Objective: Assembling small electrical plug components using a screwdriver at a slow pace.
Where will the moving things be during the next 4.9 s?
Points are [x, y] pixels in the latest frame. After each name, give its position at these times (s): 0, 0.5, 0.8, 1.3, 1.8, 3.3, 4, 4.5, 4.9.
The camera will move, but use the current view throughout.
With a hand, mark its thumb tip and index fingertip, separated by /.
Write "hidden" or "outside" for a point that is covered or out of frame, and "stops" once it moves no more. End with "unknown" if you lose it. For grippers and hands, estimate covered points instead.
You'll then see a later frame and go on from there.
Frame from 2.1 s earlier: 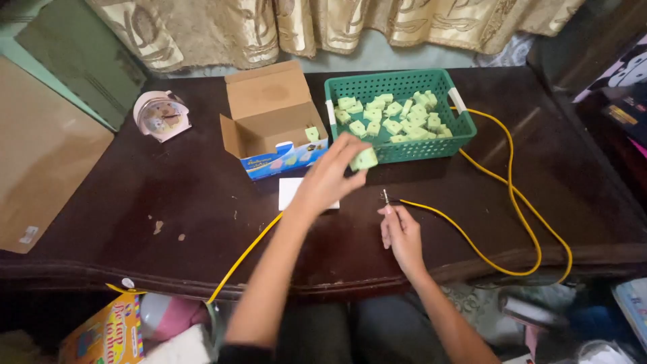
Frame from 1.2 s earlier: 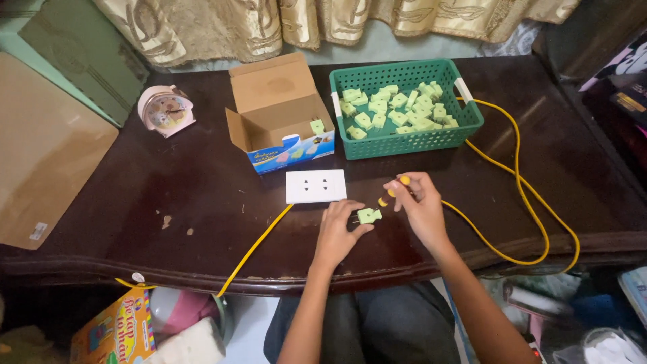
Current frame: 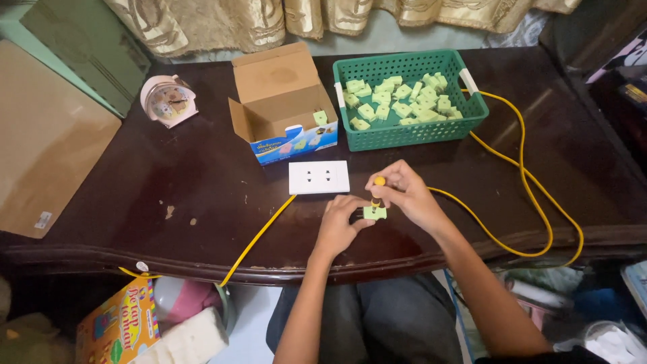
right hand: [373, 189]/[375, 175] [385, 182]/[373, 164] [379, 181]/[369, 177] [374, 184]/[371, 173] [373, 183]/[379, 176] [376, 182]/[381, 171] [382, 179]/[381, 173] [381, 180]/[380, 173] [378, 184]/[383, 175]

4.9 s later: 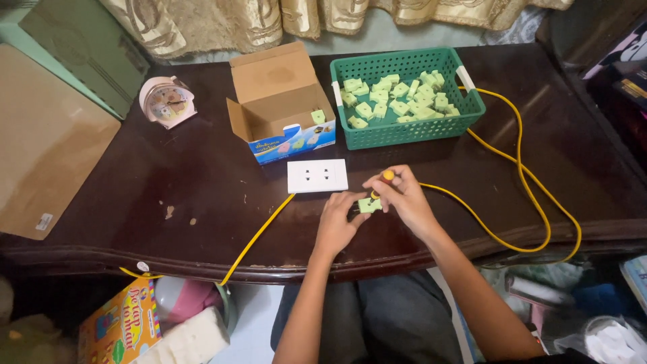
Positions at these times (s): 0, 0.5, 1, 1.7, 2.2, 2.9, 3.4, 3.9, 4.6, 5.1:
red and yellow screwdriver: [380, 187] [380, 186] [393, 175] [394, 182] [402, 180] [404, 189] [399, 193] [394, 201] [386, 206] [387, 206]
green plug cover half: [370, 204] [368, 205] [370, 205] [369, 220] [369, 220] [375, 233] [371, 224] stops
metal plug prong: hidden hidden hidden hidden hidden hidden hidden [352, 210] [357, 191] [358, 193]
left hand: [369, 215]/[366, 196] [369, 215]/[366, 195] [368, 217]/[357, 186] [381, 229]/[363, 199] [383, 232]/[363, 196] [374, 231]/[367, 227] [371, 219]/[365, 205] [352, 205]/[351, 209] [354, 198]/[351, 191] [362, 200]/[359, 192]
right hand: [376, 182]/[382, 173] [380, 178]/[381, 171] [404, 163]/[400, 158] [405, 173]/[402, 169] [408, 188]/[417, 188] [401, 202]/[411, 187] [394, 198]/[395, 185] [383, 201]/[382, 193] [374, 209]/[377, 198] [375, 210]/[382, 194]

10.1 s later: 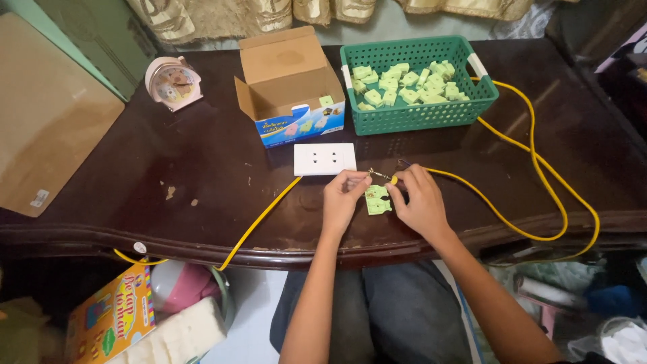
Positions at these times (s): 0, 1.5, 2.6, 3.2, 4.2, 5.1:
left hand: [371, 180]/[368, 175] [371, 182]/[369, 175] [372, 183]/[369, 176] [371, 183]/[369, 177] [360, 180]/[358, 174] [363, 194]/[360, 195]

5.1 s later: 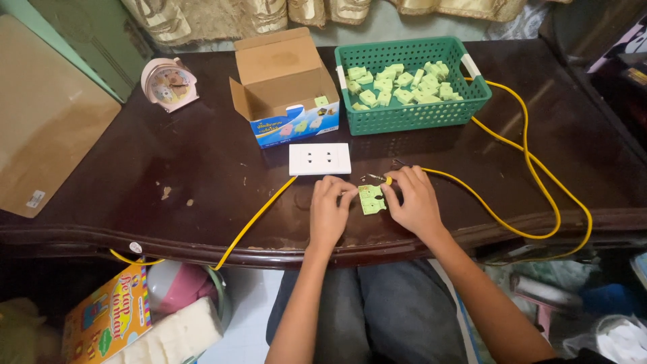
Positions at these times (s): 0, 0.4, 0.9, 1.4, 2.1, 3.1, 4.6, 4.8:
metal plug prong: [358, 190] [363, 172] stops
left hand: [357, 193]/[355, 194] [362, 177]/[359, 175] [363, 178]/[361, 168] [368, 182]/[366, 173] [366, 180]/[363, 171] [365, 183]/[363, 175] stops

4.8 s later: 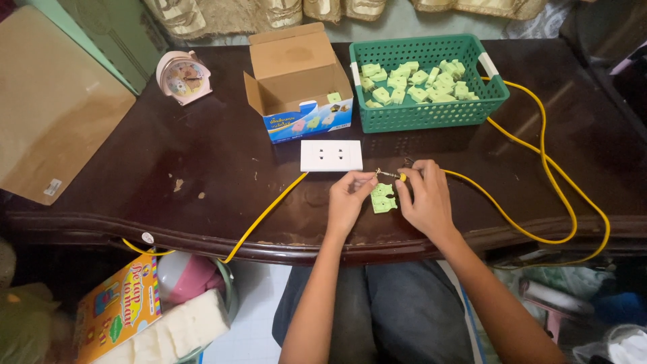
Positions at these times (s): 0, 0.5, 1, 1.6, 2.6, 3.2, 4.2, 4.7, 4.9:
red and yellow screwdriver: [402, 177] [402, 182] [402, 179] [403, 177] [403, 179] [449, 150] [462, 157] stops
left hand: [378, 181]/[376, 174] [378, 181]/[376, 174] [377, 182]/[375, 174] [377, 181]/[375, 175] [378, 181]/[376, 174] [373, 180]/[372, 173] [373, 185]/[368, 166] [369, 183]/[367, 168] [366, 184]/[362, 170]
right hand: [398, 181]/[401, 174] [396, 187]/[404, 179] [395, 183]/[401, 175] [397, 181]/[402, 175] [396, 183]/[402, 173] [443, 156]/[451, 147] [401, 184]/[403, 182] [405, 181]/[407, 178] [401, 184]/[405, 182]

